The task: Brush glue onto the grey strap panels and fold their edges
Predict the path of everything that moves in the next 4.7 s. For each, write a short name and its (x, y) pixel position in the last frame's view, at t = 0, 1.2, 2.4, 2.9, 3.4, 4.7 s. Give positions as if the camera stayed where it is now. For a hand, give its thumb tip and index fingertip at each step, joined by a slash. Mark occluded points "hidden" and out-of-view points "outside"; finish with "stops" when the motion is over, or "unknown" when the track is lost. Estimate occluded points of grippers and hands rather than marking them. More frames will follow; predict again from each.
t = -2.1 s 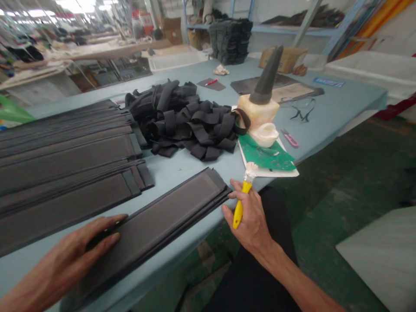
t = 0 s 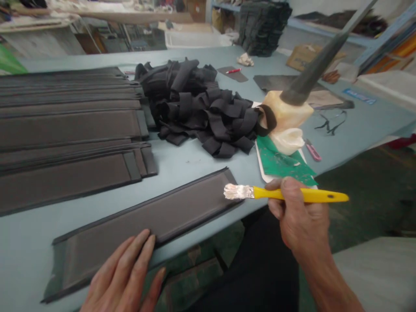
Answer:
yellow-handled glue brush: (283, 194) (68, 258) (148, 222) (212, 205) (314, 215) (293, 99)
right hand: (283, 177)/(265, 191) (55, 241)/(72, 261) (143, 207)/(153, 228) (208, 186)/(213, 205) (318, 205)/(289, 209) (249, 112)/(245, 115)

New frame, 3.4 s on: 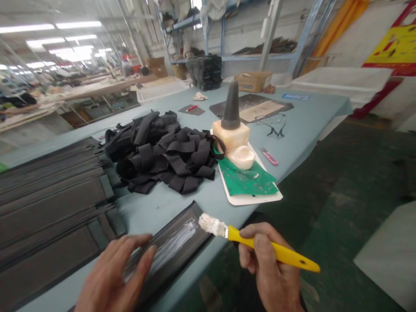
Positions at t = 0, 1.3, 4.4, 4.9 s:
yellow-handled glue brush: (257, 243) (164, 174) (207, 217) (205, 213)
black fabric strip: hidden (76, 201) (132, 279) (129, 282)
right hand: (255, 232)/(239, 241) (129, 198)/(143, 190) (193, 224)/(196, 225) (193, 221)/(196, 223)

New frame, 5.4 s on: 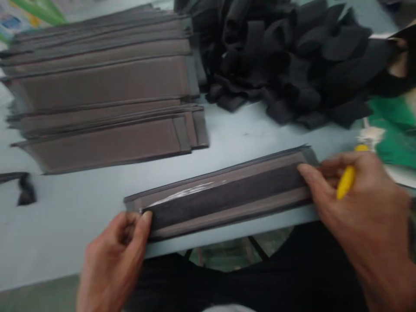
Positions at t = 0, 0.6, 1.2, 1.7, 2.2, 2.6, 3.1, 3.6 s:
yellow-handled glue brush: (355, 165) (346, 167) (341, 166) (353, 151) (318, 151) (319, 157) (317, 171) (346, 177)
black fabric strip: (224, 197) (215, 200) (222, 196) (204, 197) (207, 195) (212, 194) (224, 195) (212, 193)
right hand: (297, 160)/(319, 170) (289, 167)/(326, 171) (291, 168)/(317, 170) (305, 166)/(310, 158) (302, 171)/(285, 172) (298, 174)/(287, 177) (298, 180)/(287, 180) (303, 183)/(301, 183)

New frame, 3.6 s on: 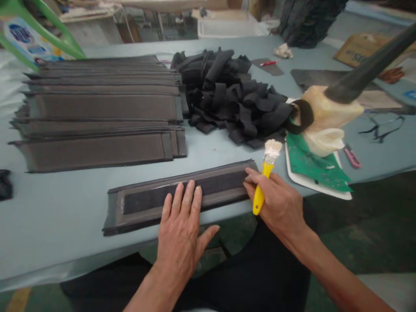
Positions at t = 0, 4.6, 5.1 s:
yellow-handled glue brush: (265, 177) hidden (290, 193)
grey strap panel: (98, 151) (97, 151) (138, 166)
black fabric strip: (187, 190) (178, 192) (178, 192)
left hand: (210, 218)/(199, 188) (104, 158)/(92, 137) unknown

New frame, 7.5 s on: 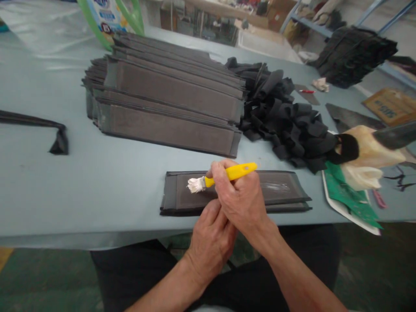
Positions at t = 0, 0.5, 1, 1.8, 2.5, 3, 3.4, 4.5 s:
yellow-handled glue brush: (221, 177) (304, 183) (233, 183) (221, 180) (367, 206) (312, 193) (242, 181) (213, 179)
right hand: (218, 164)/(214, 183) (294, 170)/(288, 189) (230, 172)/(227, 188) (223, 172)/(220, 181) (399, 191)/(363, 200) (315, 179)/(307, 196) (235, 167)/(233, 189) (218, 166)/(222, 185)

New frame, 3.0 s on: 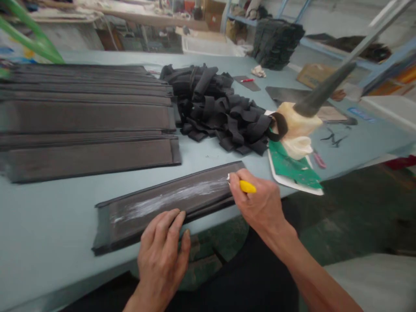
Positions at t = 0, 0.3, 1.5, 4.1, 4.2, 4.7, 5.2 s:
yellow-handled glue brush: (242, 184) (163, 197) (134, 205) (342, 179) (340, 183) (334, 190) (334, 186)
black fabric strip: (278, 127) (278, 127) (278, 127) (278, 127) (278, 127) (285, 119) (252, 86)
left hand: (185, 227)/(188, 212) (184, 236)/(188, 219) unknown
right hand: (239, 171)/(241, 187) (151, 186)/(158, 207) (139, 189)/(146, 207) (347, 175)/(330, 175) (340, 180)/(330, 175) (326, 187)/(320, 180) (323, 181)/(312, 174)

